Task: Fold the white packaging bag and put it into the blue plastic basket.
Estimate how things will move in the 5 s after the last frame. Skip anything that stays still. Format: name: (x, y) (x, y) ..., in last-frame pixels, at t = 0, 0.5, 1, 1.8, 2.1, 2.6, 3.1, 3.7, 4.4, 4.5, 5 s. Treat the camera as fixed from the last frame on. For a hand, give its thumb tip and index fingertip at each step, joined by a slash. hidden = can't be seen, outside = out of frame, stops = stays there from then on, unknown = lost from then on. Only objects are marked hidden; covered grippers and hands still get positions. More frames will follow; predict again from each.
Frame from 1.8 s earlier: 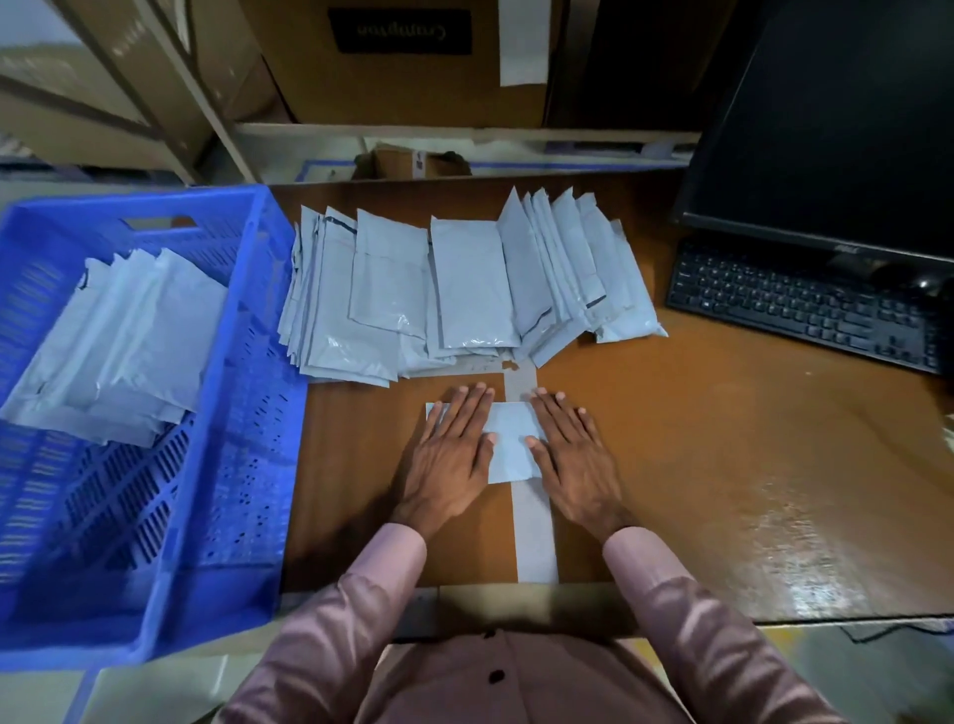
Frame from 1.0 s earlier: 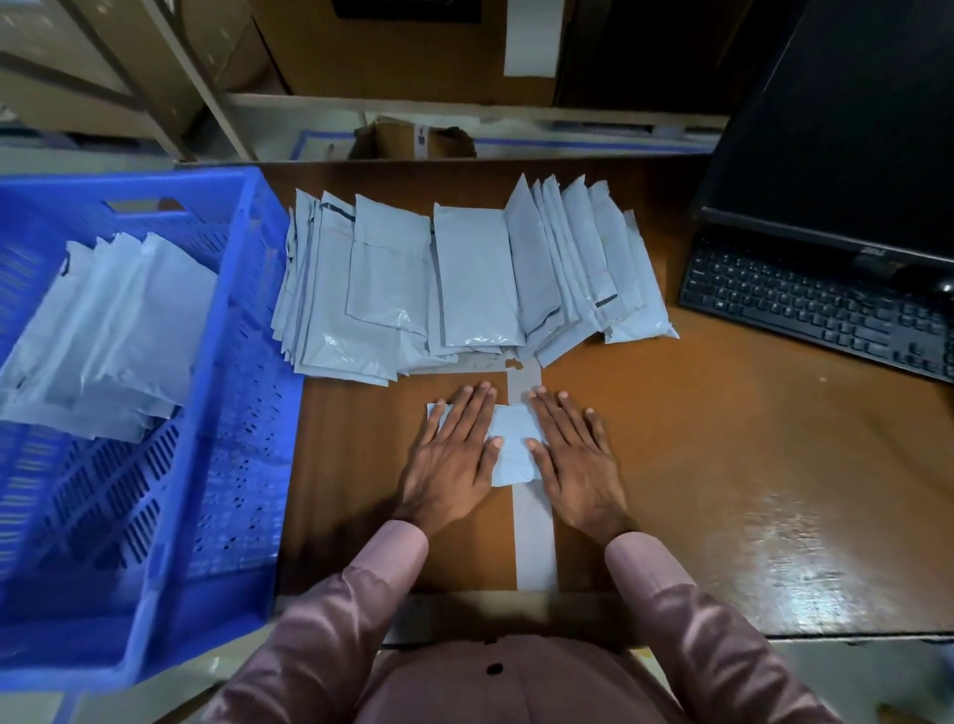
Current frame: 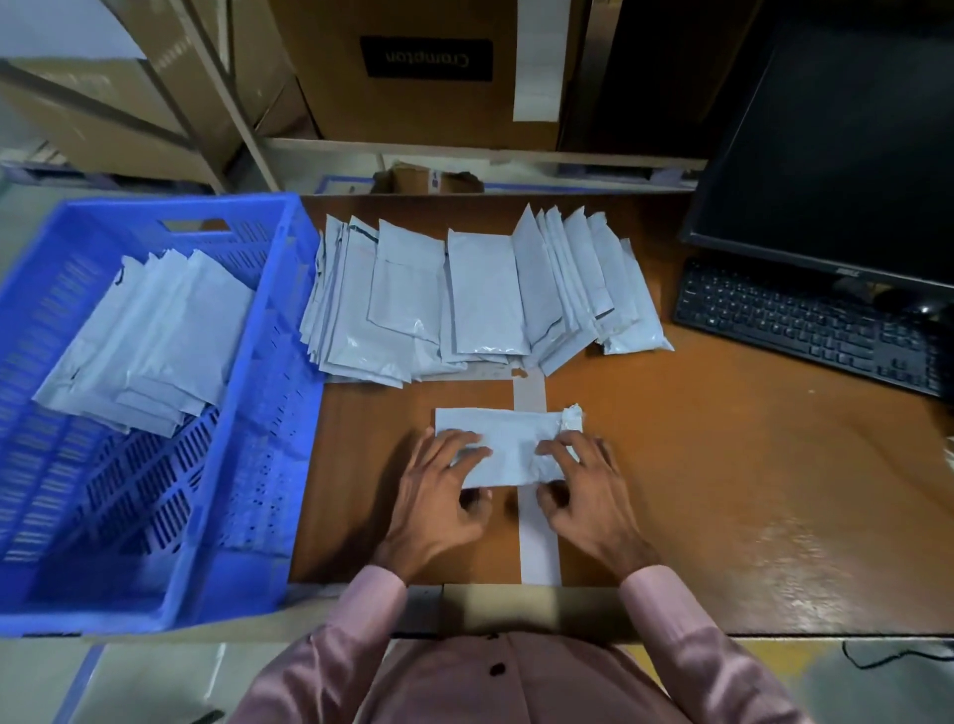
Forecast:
white packaging bag: (508, 446) (510, 449) (510, 449) (512, 452) (513, 448) (509, 447) (510, 452) (494, 454) (233, 345) (190, 345) (185, 331)
left hand: (485, 493)/(487, 452) (490, 448)/(485, 405) (491, 448)/(487, 406) (513, 450)/(509, 410) (515, 448)/(511, 409) (476, 443)/(471, 404) (478, 445)/(472, 404) (469, 461)/(465, 426) (182, 344)/(172, 340) (130, 341)/(122, 336) (147, 334)/(132, 337)
right hand: (545, 485)/(543, 451) (526, 445)/(528, 403) (524, 444)/(526, 404) (544, 450)/(550, 409) (544, 449)/(548, 409) (515, 444)/(519, 406) (515, 442)/(528, 402) (502, 450)/(510, 406) (276, 277)/(250, 268) (216, 266)/(188, 263) (166, 292)/(140, 256)

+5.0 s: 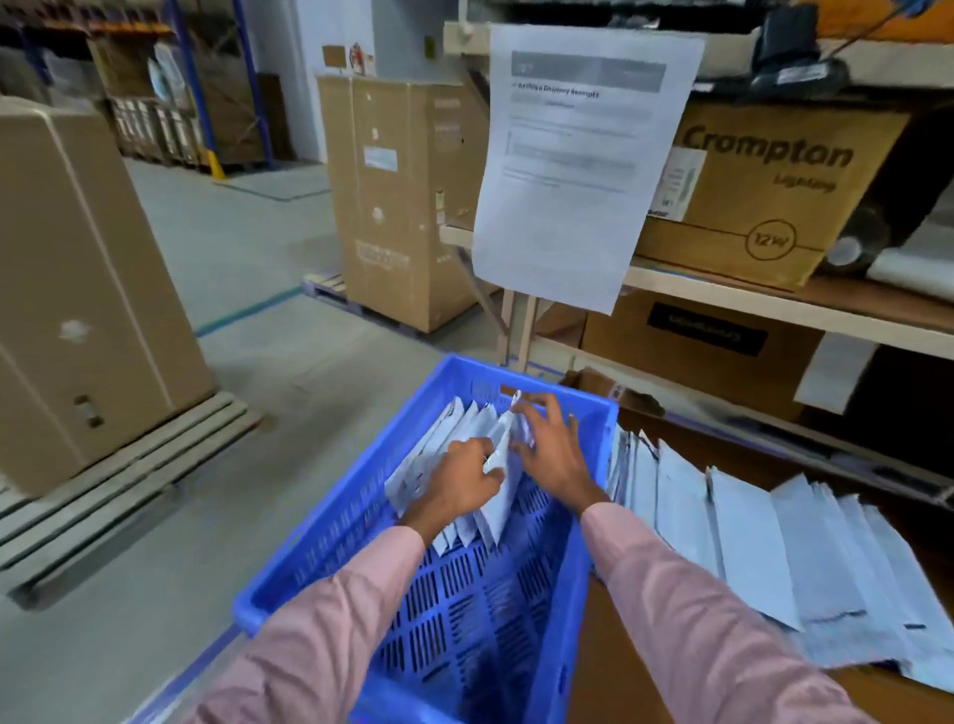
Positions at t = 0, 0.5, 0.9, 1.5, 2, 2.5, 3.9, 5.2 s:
white packaging bag: (502, 475) (511, 496) (511, 497) (513, 485) stops
white packaging bag: (756, 545) (756, 545) (756, 545) (756, 545) (756, 545) (756, 545) (785, 629) outside
left hand: (498, 472)/(485, 470) (501, 475)/(492, 471) (492, 473)/(487, 468) (503, 455)/(503, 443) (652, 509)/(638, 485) (791, 600)/(771, 570) (777, 624)/(797, 621) outside/(770, 693)
right hand: (516, 445)/(511, 414) (516, 447)/(525, 448) (513, 450)/(517, 450) (542, 441)/(543, 430) (707, 496)/(705, 469) (799, 580)/(801, 551) (894, 708)/(896, 662) outside

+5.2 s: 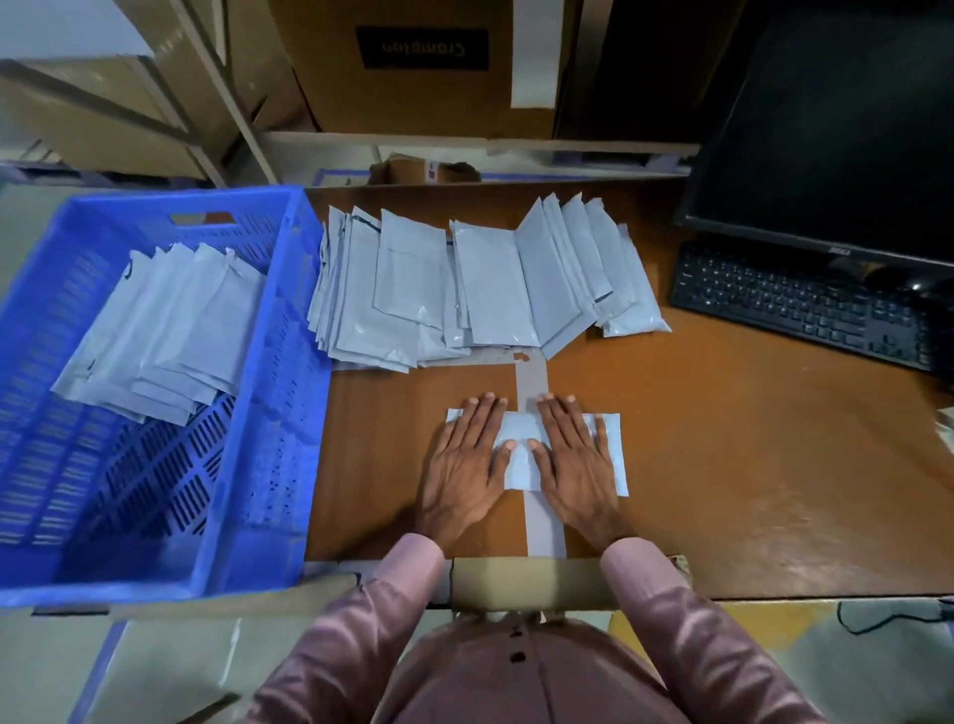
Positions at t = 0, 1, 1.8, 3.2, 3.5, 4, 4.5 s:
left hand: (505, 441)/(497, 399) (507, 440)/(499, 399) (527, 439)/(523, 398) (555, 439)/(545, 395) (556, 439)/(545, 396) (500, 439)/(490, 399) (500, 437)/(492, 395)
right hand: (539, 439)/(546, 403) (537, 437)/(542, 396) (560, 442)/(562, 402) (582, 442)/(584, 400) (582, 441)/(581, 401) (527, 439)/(529, 401) (528, 437)/(529, 395)

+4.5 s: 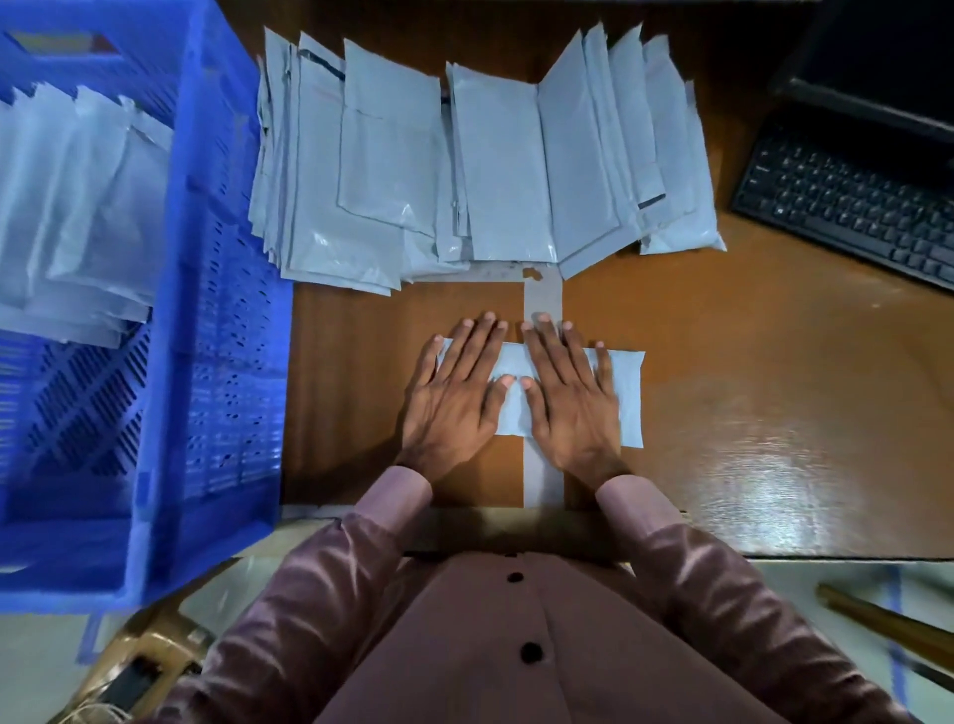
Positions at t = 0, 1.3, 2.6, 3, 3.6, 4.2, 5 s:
left hand: (501, 377)/(493, 325) (470, 423)/(491, 390) (508, 386)/(501, 334) (538, 386)/(541, 344) (538, 386)/(539, 343) (488, 378)/(490, 338) (495, 384)/(489, 334)
right hand: (533, 378)/(539, 327) (583, 424)/(575, 381) (543, 387)/(550, 337) (590, 384)/(588, 347) (588, 385)/(589, 347) (544, 379)/(543, 339) (541, 380)/(544, 341)

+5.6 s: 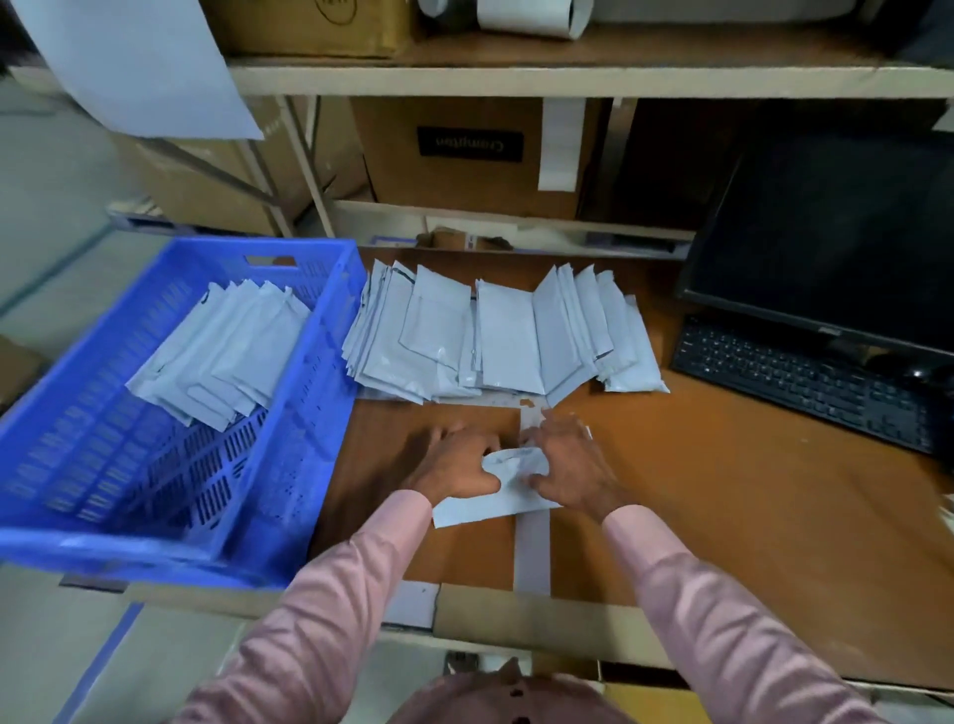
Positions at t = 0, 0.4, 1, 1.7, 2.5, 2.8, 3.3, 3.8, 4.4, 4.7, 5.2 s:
white packaging bag: (499, 487) (448, 392) (231, 298) (281, 346) (292, 361) (295, 363) (288, 362) (281, 371) (273, 361) (262, 359) (264, 352)
left hand: (488, 483)/(496, 465) (438, 392)/(435, 366) (229, 283)/(229, 279) (254, 338)/(250, 339) (258, 352)/(255, 349) (262, 342)/(265, 328) (254, 339)/(253, 314) (256, 371)/(257, 320) (248, 336)/(244, 303) (236, 323)/(239, 287) (289, 314)/(285, 277)
right hand: (528, 477)/(523, 435) (475, 370)/(472, 348) (272, 252)/(261, 238) (288, 295)/(280, 264) (300, 321)/(314, 310) (306, 325)/(313, 311) (294, 335)/(299, 331) (288, 348)/(297, 337) (292, 311)/(300, 305) (276, 304)/(278, 286) (355, 305)/(355, 274)

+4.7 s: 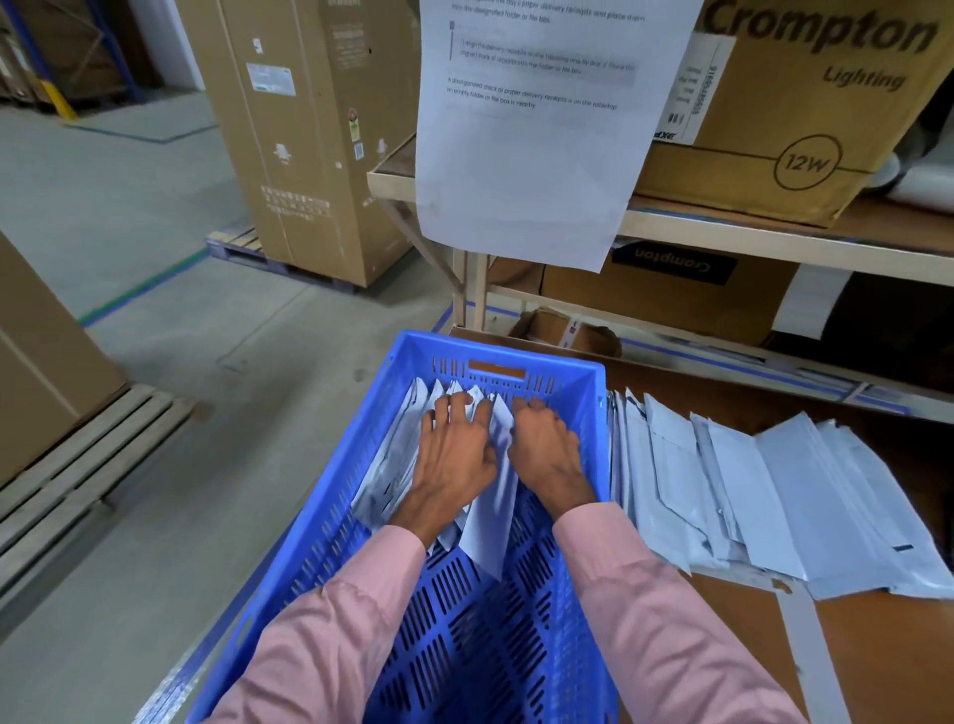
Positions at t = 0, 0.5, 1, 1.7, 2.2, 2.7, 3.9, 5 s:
white packaging bag: (817, 505) (817, 505) (817, 505) (817, 505) (832, 503) (905, 585) (833, 701) outside
left hand: (480, 448)/(483, 404) (608, 478)/(600, 428) (819, 591)/(800, 536) (846, 606)/(841, 563) (879, 566)/(871, 558) outside outside/(841, 681) outside/(844, 661)
right hand: (525, 431)/(519, 407) (668, 470)/(666, 431) (852, 578)/(853, 536) (905, 639)/(911, 587) (922, 642)/(917, 578) outside outside/(919, 711) outside/(895, 676)

